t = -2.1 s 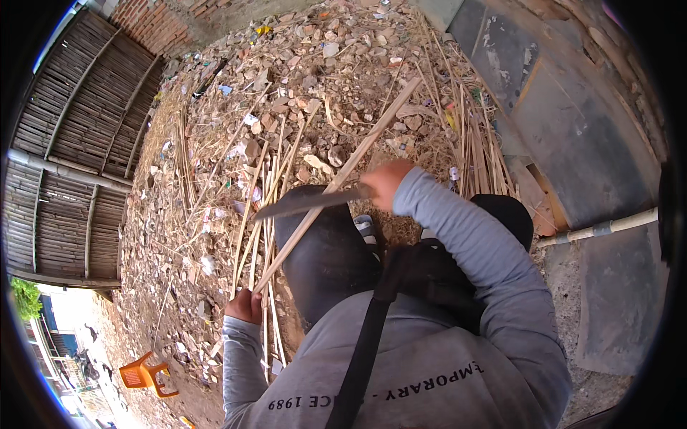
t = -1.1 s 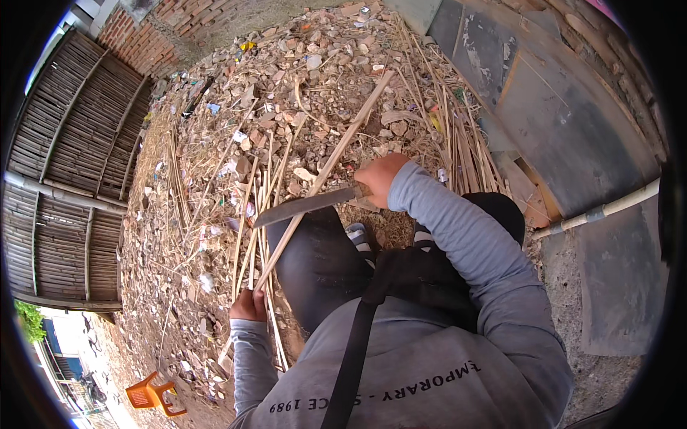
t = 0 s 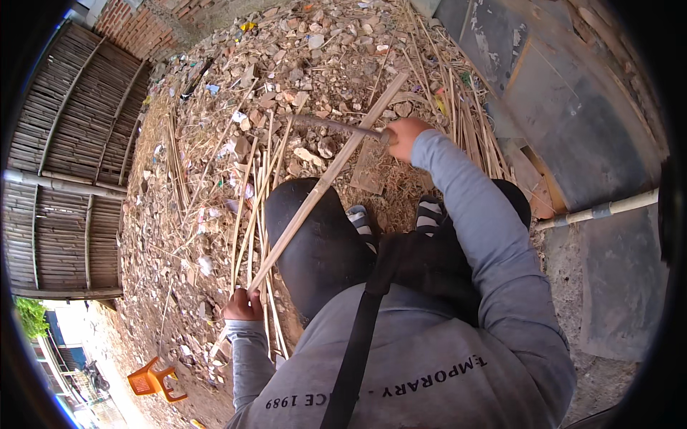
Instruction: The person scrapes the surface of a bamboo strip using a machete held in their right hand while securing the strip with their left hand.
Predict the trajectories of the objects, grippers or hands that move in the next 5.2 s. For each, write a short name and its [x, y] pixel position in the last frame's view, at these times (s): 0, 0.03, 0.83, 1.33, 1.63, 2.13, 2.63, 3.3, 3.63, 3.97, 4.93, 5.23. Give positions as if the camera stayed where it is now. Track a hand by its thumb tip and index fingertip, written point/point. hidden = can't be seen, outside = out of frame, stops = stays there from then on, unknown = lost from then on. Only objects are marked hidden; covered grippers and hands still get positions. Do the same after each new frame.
machete: [343, 127] [346, 114] [354, 111] [356, 111] [330, 144] [339, 122] [348, 107] [361, 99] [323, 176] [401, 82] [321, 123] [315, 155]
long bamboo strip: [323, 184] [324, 184] [323, 184] [318, 190] [314, 190] [309, 195] [298, 202] [297, 211] [302, 207] [298, 203] [315, 180] [324, 180]
left hand: [256, 291]/[247, 300] [256, 290]/[247, 299] [259, 288]/[252, 294] [250, 292]/[243, 298] [250, 294]/[242, 301] [242, 299]/[234, 304] [235, 306]/[229, 312] [234, 303]/[228, 312] [235, 306]/[229, 314] [239, 314]/[233, 321] [254, 287]/[243, 291] [262, 284]/[252, 291]
right hand: [390, 151]/[391, 141] [391, 148]/[392, 138] [401, 134]/[403, 122] [406, 134]/[406, 126] [387, 156]/[385, 144] [393, 145]/[393, 136] [398, 136]/[402, 127] [405, 133]/[408, 123] [384, 162]/[383, 151] [424, 125]/[432, 116] [383, 143]/[385, 129] [378, 160]/[376, 145]

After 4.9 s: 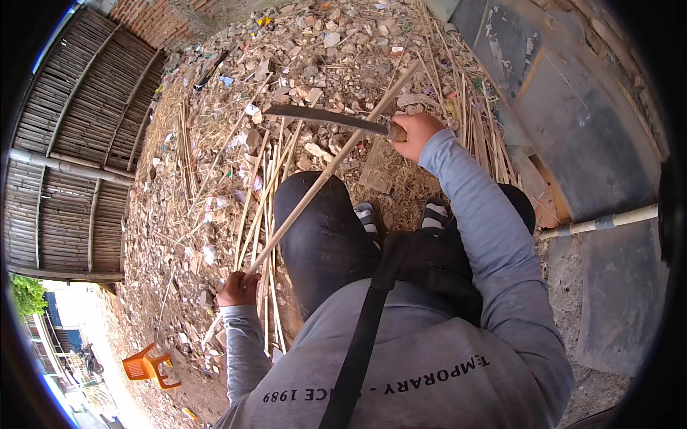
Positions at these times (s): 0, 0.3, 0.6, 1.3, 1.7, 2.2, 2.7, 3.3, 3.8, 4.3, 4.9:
machete: [335, 118] [327, 149] [327, 145] [322, 164] [318, 172] [361, 137] [359, 122] [360, 136] [338, 138] [328, 165] [324, 145]
long bamboo strip: [325, 175] [334, 176] [329, 170] [335, 175] [337, 175] [341, 175] [340, 188] [339, 183] [348, 173] [344, 179] [344, 170]
left hand: [258, 276]/[246, 280] [266, 274]/[255, 280] [267, 274]/[259, 282] [268, 275]/[263, 284] [269, 280]/[270, 289] [268, 272]/[265, 281] [267, 273]/[258, 282] [269, 272]/[262, 280] [272, 271]/[265, 279] stops
right hand: [395, 142]/[398, 128] [389, 158]/[388, 144] [389, 158]/[387, 144] [388, 167]/[384, 153] [385, 174]/[380, 158] [392, 163]/[392, 152] [405, 142]/[406, 136] [397, 155]/[399, 147] [396, 160]/[397, 147] [390, 167]/[392, 158] [386, 164]/[386, 151]

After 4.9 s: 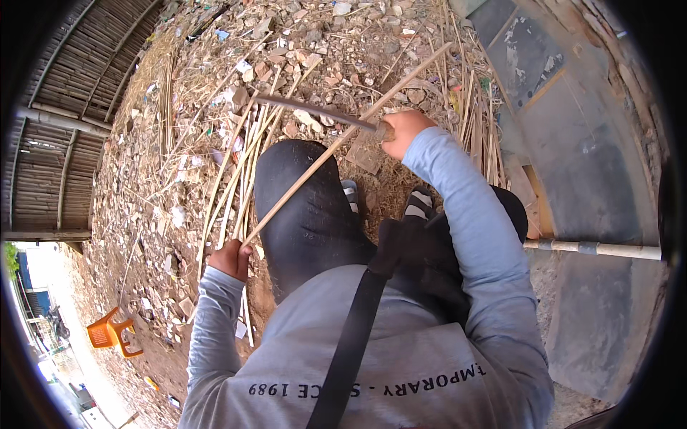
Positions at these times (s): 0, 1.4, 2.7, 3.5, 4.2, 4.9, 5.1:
machete: [324, 112] [354, 96] [367, 111] [368, 92] [398, 52] [392, 30] [402, 29]
long bamboo strip: [340, 142] [336, 148] [329, 154] [333, 141] [329, 134] [328, 131] [327, 147]
left hand: [249, 245]/[239, 253] [248, 241]/[237, 249] [243, 240]/[234, 245] [241, 236]/[233, 243] [241, 246]/[243, 263] [244, 249]/[247, 268] [246, 248]/[250, 265]
right hand: [388, 144]/[390, 130] [400, 126]/[401, 121] [395, 144]/[399, 132] [406, 134]/[407, 128] [399, 111]/[402, 109] [380, 98]/[381, 95] [384, 91]/[382, 90]

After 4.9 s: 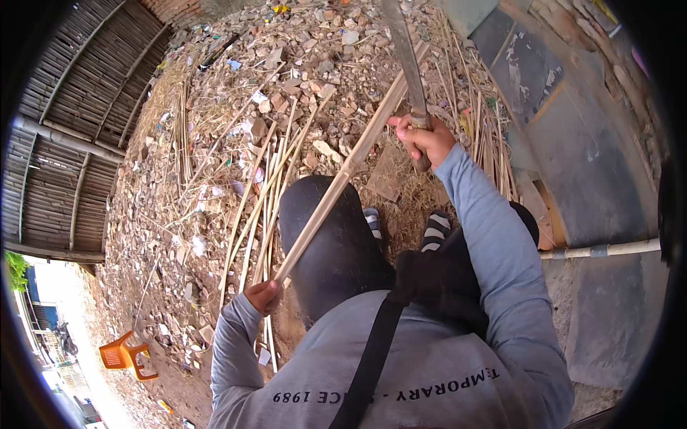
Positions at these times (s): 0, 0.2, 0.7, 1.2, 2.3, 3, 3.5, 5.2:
machete: [409, 66] [418, 64] [393, 47] [385, 75] [357, 131] [354, 137] [337, 163] [333, 183]
long bamboo strip: [351, 164] [351, 179] [358, 164] [364, 169] [354, 184] [355, 182] [355, 180] [354, 166]
left hand: [274, 279]/[277, 297] [275, 278]/[280, 295] [293, 285]/[293, 288] [296, 279]/[295, 288] [295, 268]/[282, 277] [296, 265]/[284, 274] [293, 266]/[283, 274] [299, 263]/[295, 272]
right hand: [402, 132]/[402, 129] [405, 126]/[402, 124] [396, 128]/[394, 125] [410, 147]/[408, 143] [406, 165]/[409, 159] [407, 169]/[409, 159] [402, 177]/[405, 167] [396, 189]/[397, 174]

